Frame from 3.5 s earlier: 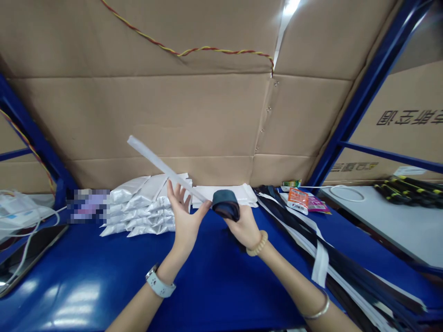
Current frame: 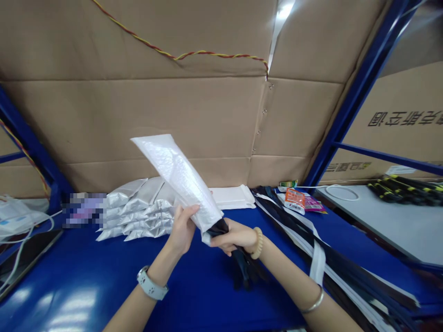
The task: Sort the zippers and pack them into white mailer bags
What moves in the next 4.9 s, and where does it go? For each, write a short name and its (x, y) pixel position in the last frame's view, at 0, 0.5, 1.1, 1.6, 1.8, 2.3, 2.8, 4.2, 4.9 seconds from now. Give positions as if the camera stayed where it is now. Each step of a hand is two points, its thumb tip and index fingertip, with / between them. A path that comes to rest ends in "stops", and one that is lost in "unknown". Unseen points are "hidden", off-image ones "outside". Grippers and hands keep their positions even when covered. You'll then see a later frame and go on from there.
white bubble mailer bag: (181, 180) (194, 185) (196, 191) (125, 174) (158, 180) (175, 191) (156, 194) (163, 198) (170, 201)
folded bundle of dark zippers: (230, 243) (234, 258) (237, 265) (199, 218) (215, 233) (228, 224) (225, 204) (222, 197) hidden
left hand: (198, 204)/(202, 194) (205, 213)/(214, 203) (215, 223)/(220, 217) (170, 195)/(175, 193) (194, 207)/(200, 199) (193, 199)/(185, 185) (171, 192)/(162, 181) (195, 201)/(179, 187) (203, 208)/(198, 200)
right hand: (211, 245)/(223, 240) (212, 243)/(217, 239) (208, 255)/(215, 249) (204, 235)/(206, 241) (205, 232)/(208, 243) (215, 227)/(216, 223) (218, 211)/(219, 202) (228, 204)/(227, 193) (220, 209)/(224, 221)

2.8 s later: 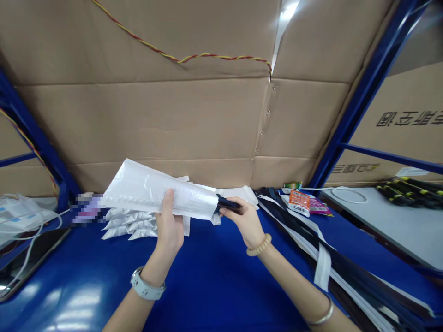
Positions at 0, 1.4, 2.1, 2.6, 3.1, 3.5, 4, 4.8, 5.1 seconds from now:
white bubble mailer bag: (159, 194) (165, 199) (172, 201) (238, 271) (157, 235) (170, 214) (166, 198) (170, 186) (170, 186)
left hand: (173, 192)/(165, 181) (197, 201)/(181, 187) (205, 209)/(200, 201) (217, 224)/(230, 211) (156, 209)/(170, 200) (162, 203)/(175, 198) (160, 213)/(161, 193) (216, 220)/(228, 216) (228, 233)/(237, 233)
right hand: (220, 212)/(221, 203) (230, 205)/(229, 194) (222, 210)/(226, 222) (216, 212)/(210, 211) (167, 209)/(165, 213) (178, 240)/(176, 204) (169, 206)/(157, 198) (262, 206)/(272, 201) (265, 202)/(271, 202)

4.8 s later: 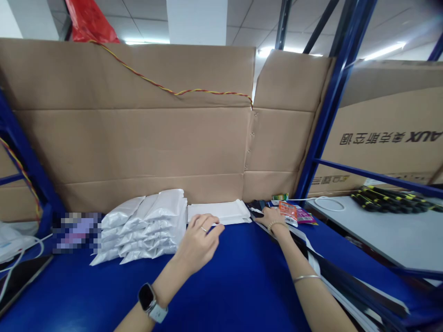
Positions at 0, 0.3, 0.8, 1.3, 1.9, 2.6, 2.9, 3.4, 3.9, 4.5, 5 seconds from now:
bunch of dark and white zippers: (311, 258) (312, 257) (284, 235) (249, 243) (227, 249) (234, 253) (235, 254) (239, 254) (241, 256) (246, 255) (247, 258)
left hand: (215, 235)/(225, 230) (226, 248)/(234, 247) (224, 240)/(228, 241) (209, 224)/(214, 224) (207, 227)/(205, 223) (216, 232)/(213, 223) (218, 234)/(215, 223) (216, 231)/(214, 224) (221, 235)/(221, 231) (217, 231)/(220, 229) (222, 233)/(227, 238)
right hand: (256, 220)/(265, 214) (259, 215)/(264, 215) (264, 197)/(263, 200) (216, 222)/(217, 221) (215, 223)/(217, 231) (222, 216)/(221, 217) (217, 219)/(222, 224) (218, 221)/(222, 225) (219, 216)/(223, 225) (228, 208)/(228, 214) (215, 226)/(222, 228)

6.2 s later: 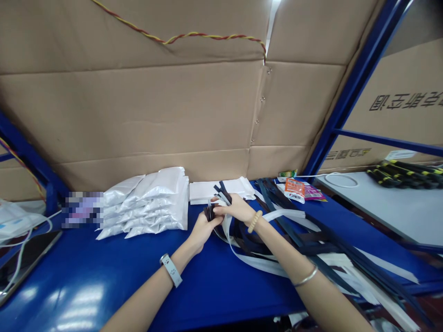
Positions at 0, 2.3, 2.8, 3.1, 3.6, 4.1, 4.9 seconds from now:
bunch of dark and white zippers: (253, 242) hidden (333, 215) (284, 224) (285, 224) (280, 219) (284, 223)
left hand: (224, 217)/(224, 208) (271, 175)/(261, 165) (213, 210)/(217, 212) (203, 227)/(204, 232) (205, 224)/(206, 223) (206, 211)/(211, 207) (206, 200)/(208, 212)

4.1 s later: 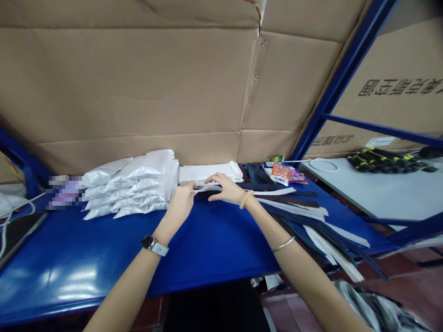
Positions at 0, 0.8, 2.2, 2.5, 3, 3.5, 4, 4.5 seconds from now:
white zipper: hidden (253, 195) (239, 194) (238, 195) (217, 171) (198, 220) (173, 230) (173, 229)
left hand: (193, 193)/(198, 190) (192, 182)/(194, 194) (196, 184)/(194, 195) (194, 184)/(192, 195) (164, 176)/(162, 192) (140, 212)/(133, 216) (224, 230)/(224, 236) (221, 234)/(223, 235)
right hand: (210, 201)/(207, 186) (209, 189)/(207, 191) (199, 186)/(201, 197) (199, 184)/(204, 194) (241, 169)/(243, 174) (250, 200)/(254, 208) (228, 218)/(232, 231) (226, 227)/(228, 221)

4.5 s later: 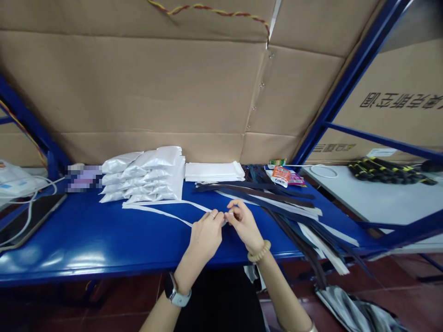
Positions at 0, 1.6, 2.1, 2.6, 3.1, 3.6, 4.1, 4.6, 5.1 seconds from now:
white zipper: (180, 211) (212, 217) stops
dark teal zipper: hidden (253, 198) (254, 197) (250, 212) (249, 212) (244, 212) (197, 214) (170, 222) (170, 227)
left hand: (221, 219)/(224, 221) (193, 192)/(194, 195) (195, 190)/(197, 190) (189, 212)/(190, 208) (193, 219)/(192, 220) (185, 217)/(184, 221) (127, 211)/(125, 214) (183, 217)/(182, 223) (216, 231)/(214, 237)

